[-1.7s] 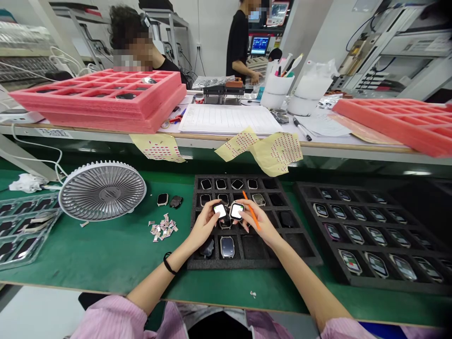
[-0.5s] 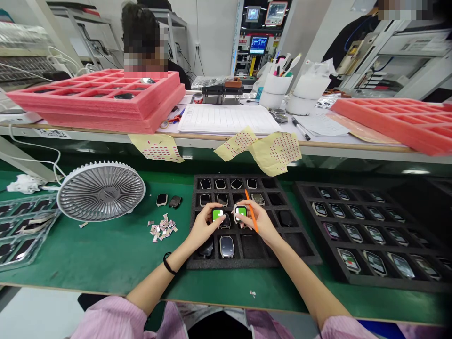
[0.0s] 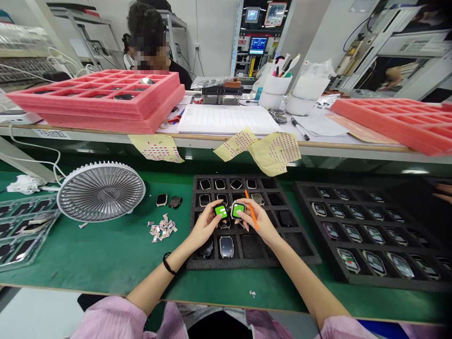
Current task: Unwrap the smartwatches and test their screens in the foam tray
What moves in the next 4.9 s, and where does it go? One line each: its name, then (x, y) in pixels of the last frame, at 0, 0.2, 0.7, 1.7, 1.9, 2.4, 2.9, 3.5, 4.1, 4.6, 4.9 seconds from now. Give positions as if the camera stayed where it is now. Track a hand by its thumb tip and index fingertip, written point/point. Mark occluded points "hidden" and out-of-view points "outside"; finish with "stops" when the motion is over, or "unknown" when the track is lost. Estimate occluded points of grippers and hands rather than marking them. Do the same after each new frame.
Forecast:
orange stick tool: (252, 210) (252, 210) (256, 209) (241, 214) (243, 212) (242, 213) (244, 214) (264, 219) (266, 224) stops
silver-cased smartwatch: (238, 210) (239, 209) (245, 215) (233, 215) (237, 215) (238, 217) (238, 218) (228, 220) stops
black smartwatch: (220, 212) (221, 210) (219, 219) hidden hidden hidden (225, 221) stops
right hand: (237, 213)/(237, 203) (235, 216)/(237, 203) (242, 205)/(243, 208) (227, 224)/(223, 203) (237, 225)/(225, 211) (237, 223)/(227, 212) (238, 234)/(228, 214) (263, 206)/(247, 222) (263, 213)/(243, 224) stops

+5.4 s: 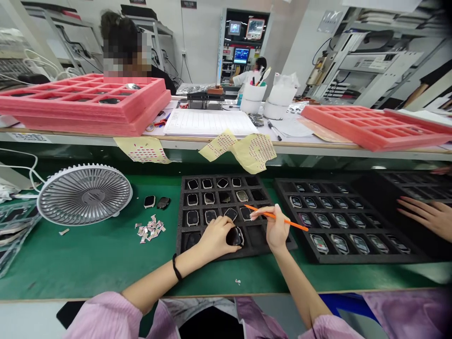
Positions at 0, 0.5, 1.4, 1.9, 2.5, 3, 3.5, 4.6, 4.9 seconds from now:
orange stick tool: (277, 218) (291, 220) (268, 227) (243, 234) hidden (147, 253) (106, 248) (112, 238) (112, 238)
silver-cased smartwatch: (238, 238) (238, 242) (239, 254) stops
black smartwatch: (232, 236) (254, 235) (256, 251) stops
stack of silver smartwatches: hidden hidden hidden hidden hidden hidden hidden (194, 185) (205, 188)
left hand: (240, 247)/(236, 229) (263, 246)/(262, 221) (231, 313)/(244, 318) unknown
right hand: (276, 206)/(257, 214) (285, 207)/(268, 212) (262, 210)/(251, 216) (242, 211)/(232, 219) (209, 242)/(201, 251) (205, 254)/(202, 246) (200, 269)/(199, 266) (195, 285)/(196, 277) (194, 285)/(196, 276)

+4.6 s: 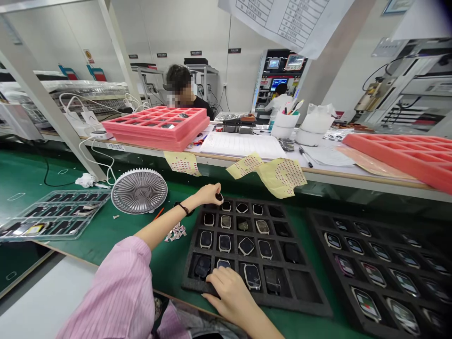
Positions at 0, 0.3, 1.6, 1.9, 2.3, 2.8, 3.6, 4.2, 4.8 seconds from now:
stack of silver smartwatches: (218, 197) (228, 202) (243, 232) (244, 232) (251, 234) (243, 202) (230, 200) (244, 204) (259, 207)
left hand: (220, 203)/(220, 195) (227, 209)/(230, 200) (243, 225)/(253, 223) (243, 227)/(253, 225) (250, 223)/(254, 234) (248, 201)/(249, 200) (232, 205)/(237, 197) (240, 208)/(250, 207) (254, 211)/(265, 208)
right hand: (205, 295)/(207, 286) (204, 295)/(208, 286) (254, 242)/(246, 232) (254, 243)/(247, 232) (253, 241)/(253, 228) (259, 238)/(264, 221) (238, 253)/(237, 234) (246, 244)/(248, 224) (243, 247)/(244, 230)

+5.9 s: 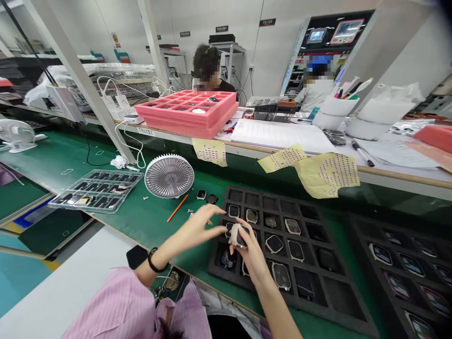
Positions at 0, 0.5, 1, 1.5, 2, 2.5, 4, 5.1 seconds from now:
stack of silver smartwatches: (239, 235) (240, 236) (244, 235) (245, 238) (245, 247) (241, 243) stops
left hand: (221, 228)/(225, 215) (203, 213)/(201, 215) (234, 224)/(230, 230) (235, 224)/(231, 229) (235, 239)/(244, 231) (211, 219)/(215, 214) (234, 234)/(240, 229) (200, 223)/(198, 223)
right hand: (239, 226)/(235, 217) (244, 228)/(237, 219) (250, 230)/(245, 217) (245, 238)/(248, 219) (252, 248)/(242, 226) (246, 242)/(245, 219) (249, 239)/(250, 221) (248, 238)/(245, 218)

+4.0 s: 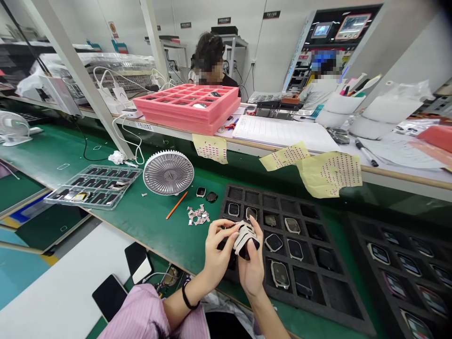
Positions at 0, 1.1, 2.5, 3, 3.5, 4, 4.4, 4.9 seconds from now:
stack of silver smartwatches: (245, 240) (242, 241) (243, 242) (247, 241) (246, 236) (233, 245) (229, 260) (226, 266)
left hand: (234, 234)/(241, 228) (199, 222)/(197, 221) (233, 236)/(238, 230) (234, 246)/(244, 236) (213, 224)/(215, 217) (211, 225)/(214, 226) (228, 252)/(236, 257) (231, 260)/(232, 266)
right hand: (249, 239)/(250, 220) (248, 238)/(246, 217) (243, 242)/(250, 221) (249, 243)/(256, 224) (249, 234)/(254, 217) (238, 229)/(222, 224) (229, 237)/(218, 251) (226, 244)/(214, 258)

